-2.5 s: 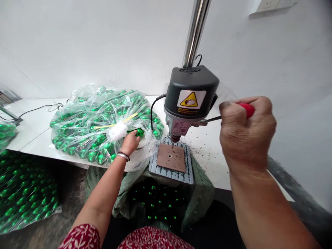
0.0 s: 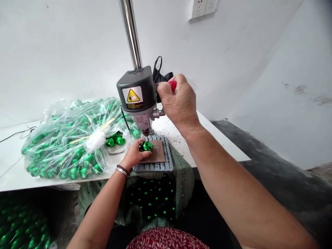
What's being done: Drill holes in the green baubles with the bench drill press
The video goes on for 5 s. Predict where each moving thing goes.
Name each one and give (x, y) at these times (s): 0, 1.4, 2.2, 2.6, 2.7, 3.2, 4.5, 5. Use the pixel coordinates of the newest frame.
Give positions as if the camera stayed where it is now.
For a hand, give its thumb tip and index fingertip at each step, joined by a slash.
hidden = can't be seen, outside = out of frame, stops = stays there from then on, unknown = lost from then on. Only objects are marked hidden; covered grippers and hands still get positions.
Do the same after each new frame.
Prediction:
drill press feed lever with red knob: (172, 86) (174, 92) (174, 92) (176, 109) (177, 113) (175, 122) (176, 93) (175, 94)
shiny green bauble: (146, 147) (147, 146) (149, 149) (150, 149) (150, 148) (150, 148) (139, 191) hidden
left hand: (149, 153)/(146, 142) (151, 148)/(149, 140) (153, 153)/(149, 143) (154, 154)/(149, 143) (153, 154)/(149, 143) (154, 155)/(149, 144) (131, 165)/(131, 157) (128, 142)/(128, 138)
right hand: (161, 80)/(169, 91) (162, 89)/(169, 94) (161, 90)/(170, 95) (164, 105)/(171, 110) (164, 109)/(171, 114) (165, 118)/(169, 122) (162, 93)/(168, 96) (161, 93)/(168, 97)

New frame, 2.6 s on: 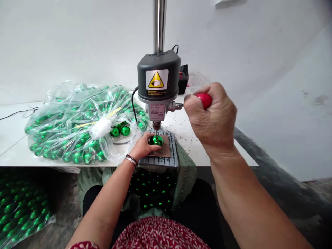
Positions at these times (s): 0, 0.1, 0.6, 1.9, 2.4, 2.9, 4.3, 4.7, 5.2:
drill press feed lever with red knob: (203, 100) (203, 105) (200, 115) (204, 82) (204, 83) (205, 83) (203, 83) (205, 92) (205, 103)
shiny green bauble: (156, 142) (156, 142) (156, 141) (143, 181) hidden hidden hidden hidden hidden
shiny green bauble: (125, 130) (125, 130) (125, 130) (125, 130) (128, 130) (125, 137) (156, 141) stops
left hand: (160, 148)/(155, 137) (159, 148)/(155, 136) (160, 148)/(155, 137) (137, 156)/(136, 148) (133, 133)/(133, 129) (124, 135)/(125, 134) (159, 148)/(157, 135) stops
right hand: (188, 95)/(196, 102) (188, 100)/(195, 106) (189, 109)/(191, 115) (187, 81)/(194, 85) (187, 80)/(194, 86) (188, 79)/(195, 85) (190, 75)/(194, 84) (189, 86)/(195, 92) (189, 97)/(195, 103)

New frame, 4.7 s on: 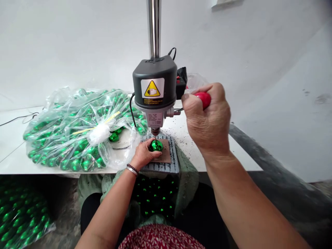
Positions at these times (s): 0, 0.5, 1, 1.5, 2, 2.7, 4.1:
drill press feed lever with red knob: (202, 100) (203, 112) (201, 120) (196, 134) (201, 90) (203, 87) (199, 86)
shiny green bauble: (114, 137) (114, 137) (114, 137) (114, 137) (114, 137) hidden (146, 145)
left hand: (160, 153)/(158, 140) (161, 153)/(159, 141) (161, 153)/(158, 142) (160, 153)/(157, 142) (159, 154)/(156, 142) (116, 139)/(118, 132) (152, 150)/(147, 139)
right hand: (186, 94)/(192, 100) (186, 105)/(193, 111) (186, 114)/(192, 118) (185, 126)/(187, 129) (184, 88)/(191, 98) (188, 83)/(193, 90) (185, 81)/(192, 89)

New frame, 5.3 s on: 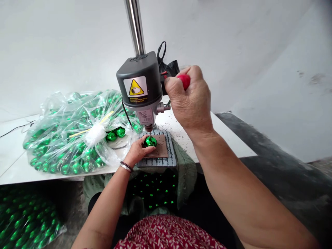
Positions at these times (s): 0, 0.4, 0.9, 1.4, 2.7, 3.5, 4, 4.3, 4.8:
drill press feed lever with red knob: (184, 82) (186, 89) (184, 90) (184, 90) (181, 136) (186, 87) (186, 89) (185, 88) (181, 72)
shiny green bauble: (120, 132) (120, 132) (120, 132) (120, 132) (120, 132) (120, 137) (121, 137) (136, 148) (147, 143)
left hand: (155, 147)/(151, 137) (153, 147)/(151, 138) (152, 143)/(152, 138) (157, 149)/(153, 136) (158, 150)/(155, 139) (119, 139)/(118, 134) (126, 138)/(121, 135) (137, 150)/(138, 142) (151, 145)/(149, 139)
right hand: (170, 75)/(176, 83) (172, 84)/(177, 93) (170, 86)/(179, 91) (169, 86)/(178, 93) (172, 128)/(174, 129) (171, 85)/(177, 89) (169, 86)/(177, 91) (170, 86)/(178, 90) (170, 65)/(176, 78)

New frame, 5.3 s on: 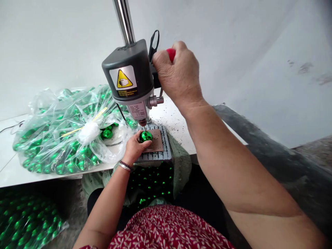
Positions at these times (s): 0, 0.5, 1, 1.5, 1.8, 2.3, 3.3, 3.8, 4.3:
drill press feed lever with red knob: (170, 55) (176, 77) (177, 107) (176, 121) (174, 130) (176, 66) (175, 67) (173, 74) (173, 74)
shiny green bauble: (146, 137) (146, 138) (146, 138) (146, 139) (146, 139) (139, 157) (136, 174) hidden hidden
left hand: (150, 141)/(145, 132) (153, 143)/(148, 132) (153, 143)/(147, 132) (152, 143)/(147, 132) (152, 143)/(147, 133) (146, 163)/(144, 148) (141, 183)/(139, 175) (114, 195)/(117, 197) (91, 121)/(77, 112)
right hand: (158, 50)/(165, 63) (162, 75)/(172, 83) (165, 104)/(169, 108) (165, 114)/(168, 116) (164, 123)/(166, 123) (165, 61)/(170, 73) (165, 64)/(172, 75) (158, 73)/(166, 77) (154, 71)/(167, 78)

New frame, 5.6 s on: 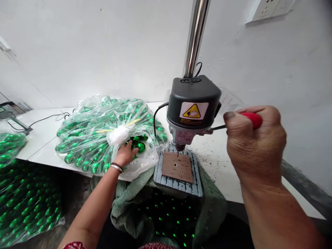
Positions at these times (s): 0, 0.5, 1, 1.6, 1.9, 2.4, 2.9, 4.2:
drill press feed lever with red knob: (251, 120) (248, 120) (251, 120) (250, 120) (251, 119) (250, 119) (252, 122) (233, 170)
shiny green bauble: hidden (136, 159) (166, 166) (166, 163) (168, 159) (175, 159) (176, 161) (177, 162)
left hand: (135, 148)/(131, 141) (140, 162)/(142, 152) (174, 178)/(166, 157) (166, 160)/(165, 154) (173, 162)/(167, 152) (179, 165)/(174, 153) (182, 168)/(175, 154) (181, 169)/(176, 155)
right hand: (230, 113)/(234, 118) (227, 115)/(231, 118) (229, 111)/(236, 119) (232, 111)/(234, 118) (232, 111)/(234, 118) (230, 110)/(236, 117) (230, 115)/(239, 122) (220, 158)/(223, 157)

